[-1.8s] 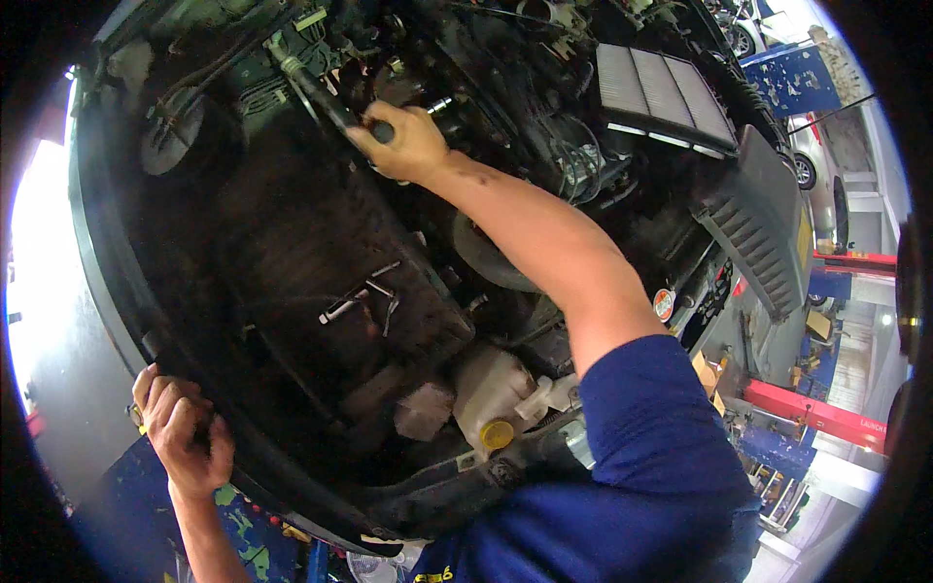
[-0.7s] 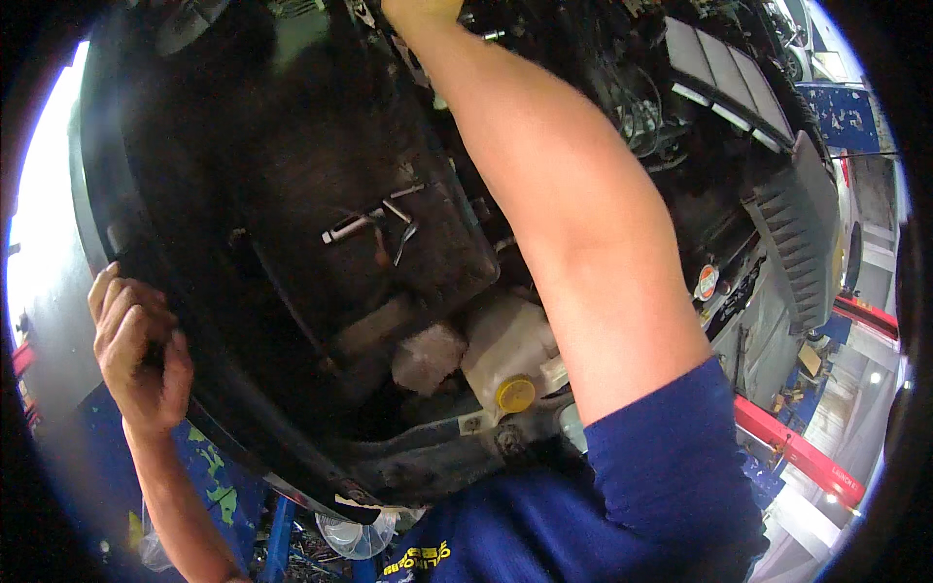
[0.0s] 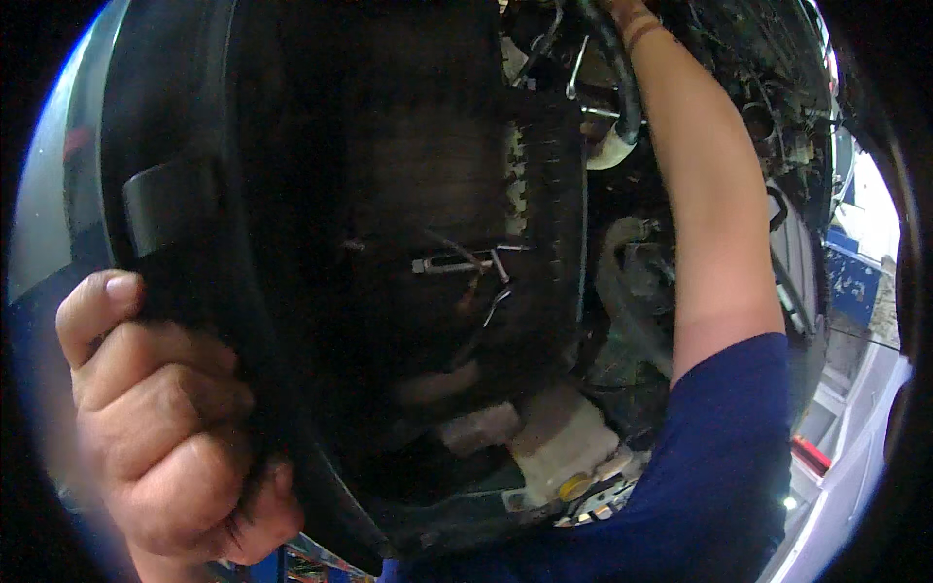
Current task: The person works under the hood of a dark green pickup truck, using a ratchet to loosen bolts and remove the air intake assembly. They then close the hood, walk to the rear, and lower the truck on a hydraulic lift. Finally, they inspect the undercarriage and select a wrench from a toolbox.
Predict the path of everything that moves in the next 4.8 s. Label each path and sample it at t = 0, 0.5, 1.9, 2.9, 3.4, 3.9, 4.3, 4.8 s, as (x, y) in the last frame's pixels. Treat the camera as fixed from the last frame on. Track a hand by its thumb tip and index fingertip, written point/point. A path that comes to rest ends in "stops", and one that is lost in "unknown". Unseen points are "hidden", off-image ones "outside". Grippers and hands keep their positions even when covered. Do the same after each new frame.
black-handled ratchet with extension and socket: (577, 64) (657, 69) (571, 69) (568, 67) (582, 69) (649, 48) (642, 43) (566, 61)
left hand: (278, 449)/(222, 442) (291, 438)/(240, 425) (287, 441)/(254, 419) (282, 418)/(274, 416) (276, 417)/(270, 418) (281, 420)/(266, 428) (278, 414)/(268, 423) (268, 424)/(273, 418)
right hand: outside (635, 51)/(640, 53) (569, 13)/(563, 15) (598, 2)/outside outside (620, 44)/(624, 44) (620, 49)/(621, 57) (599, 20)/(595, 2)

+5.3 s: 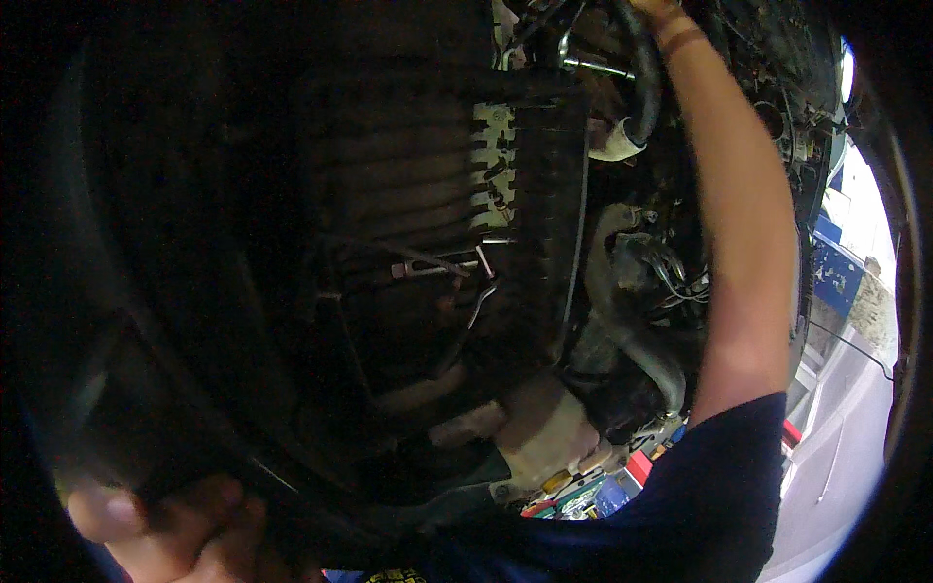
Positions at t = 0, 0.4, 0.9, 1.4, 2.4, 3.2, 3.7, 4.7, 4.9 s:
black-handled ratchet with extension and socket: (570, 29) (672, 57) (573, 51) (583, 62) hidden hidden (595, 60) (627, 59) (610, 65)
left hand: (275, 549)/(264, 533) (297, 547)/(250, 539) (280, 534)/(263, 528) (276, 534)/(258, 532) (268, 527)/(245, 531) (268, 524)/(264, 535) (282, 531)/(233, 529) (294, 534)/(247, 525) (294, 529)/(251, 531)
right hand: outside (641, 34)/(647, 31) (646, 30)/(642, 25) (639, 1)/outside outside/(619, 10) outside outside outside outside

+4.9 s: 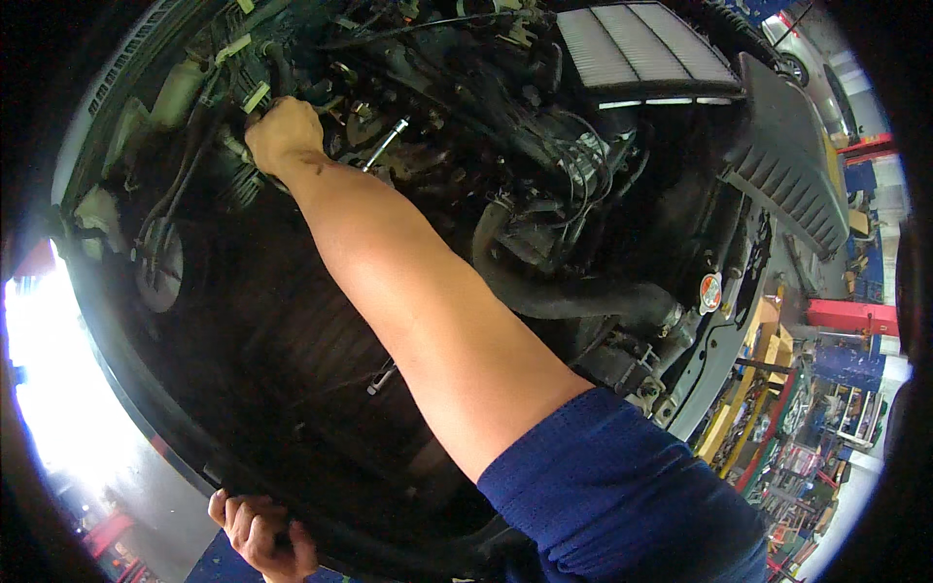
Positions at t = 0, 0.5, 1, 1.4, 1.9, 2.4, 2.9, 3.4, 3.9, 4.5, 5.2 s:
black-handled ratchet with extension and socket: (366, 160) (376, 155) (374, 146) (376, 140) (382, 145) (376, 143) (281, 122) (276, 123) (275, 122) (323, 150) (289, 127)
right hand: (257, 122)/(274, 129) (242, 128)/(263, 123) (285, 155)/(284, 153) (312, 166)/(308, 152) (257, 139)/(267, 136) (336, 174)/(342, 163) (279, 147)/(294, 139) (256, 143)/(275, 130) (254, 138)/(265, 114) (310, 172)/(313, 152) (256, 134)/(268, 131)

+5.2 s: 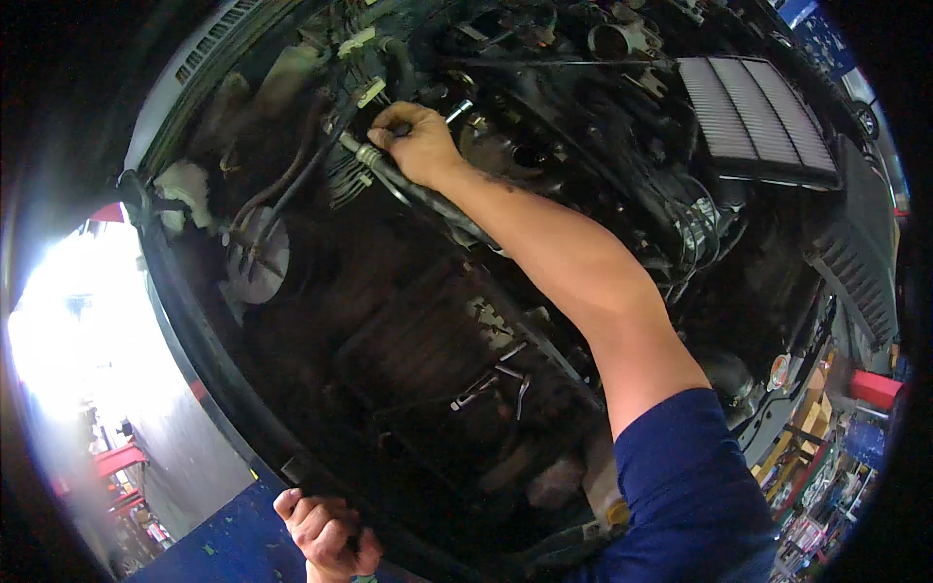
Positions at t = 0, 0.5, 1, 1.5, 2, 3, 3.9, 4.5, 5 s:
black-handled ratchet with extension and socket: (407, 131) (444, 124) (446, 122) (448, 120) (450, 119) (450, 114) (454, 147) (445, 120) (462, 142)
left hand: (364, 529)/(356, 527) (361, 528)/(354, 530) (362, 535)/(346, 544) (366, 533)/(347, 539) (372, 530)/(358, 530) (372, 531)/(358, 529) (379, 531)/(356, 543) (381, 540)/(361, 545) (378, 531)/(356, 543)
right hand: (371, 133)/(383, 131) (374, 90)/(385, 119) (362, 91)/(376, 107) (357, 87)/(359, 80) (344, 73)/(354, 73) (368, 110)/(382, 101) (457, 152)/(462, 135) (397, 77)/(405, 71) (456, 149)/(455, 133)

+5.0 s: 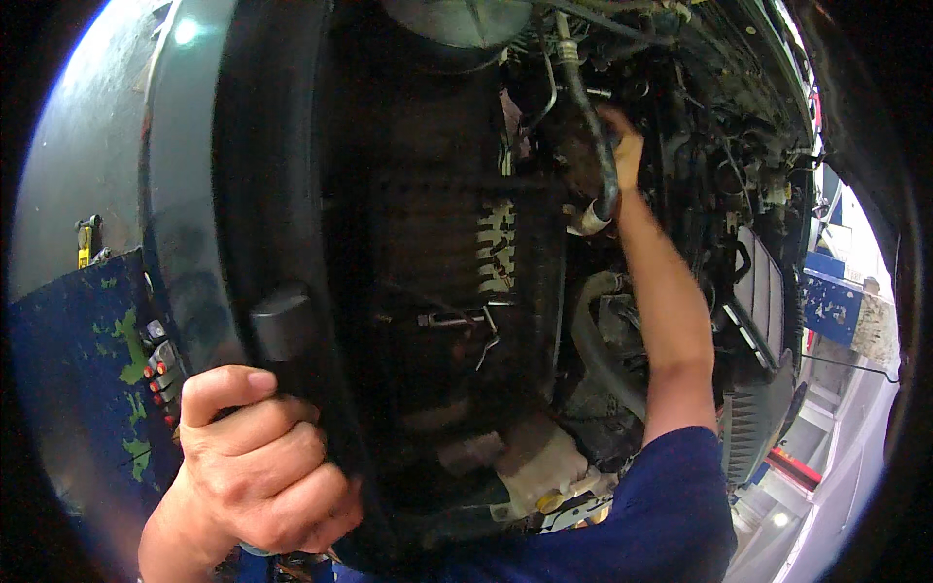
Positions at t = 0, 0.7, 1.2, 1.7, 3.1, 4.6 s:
black-handled ratchet with extension and socket: (592, 114) (579, 128) (559, 84) (595, 50) (635, 160) outside
left hand: (339, 472)/(301, 489) (341, 474)/(300, 490) (339, 479)/(302, 492) (328, 472)/(298, 486) (322, 459)/(301, 466) (443, 557)/(428, 524)
right hand: (586, 114)/(591, 103) (583, 135)/(585, 126) (585, 36)/(583, 28) (583, 64)/(587, 47) (622, 176)/(614, 161) outside

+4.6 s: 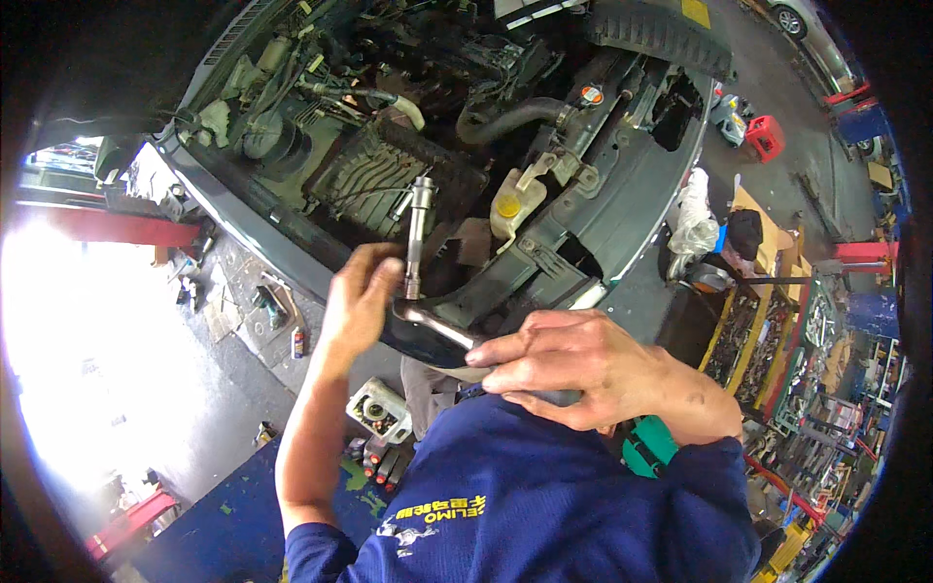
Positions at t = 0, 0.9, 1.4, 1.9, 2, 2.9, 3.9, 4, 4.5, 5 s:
black-handled ratchet with extension and socket: (449, 332) (241, 132) (257, 118) (261, 122) (261, 121) (260, 123) stops
left hand: (397, 261)/(396, 260) (277, 83)/(287, 101) (283, 87)/(290, 109) (284, 91)/(290, 113) stops
right hand: (518, 403)/(492, 384) (461, 112)/(456, 115) (477, 121)/(473, 124) (481, 114)/(473, 110) (481, 112)/(472, 108) (453, 108)/(464, 102) (463, 104)/(465, 101) (466, 105)/(466, 100) (479, 118)/(473, 110) (481, 116)/(470, 106)

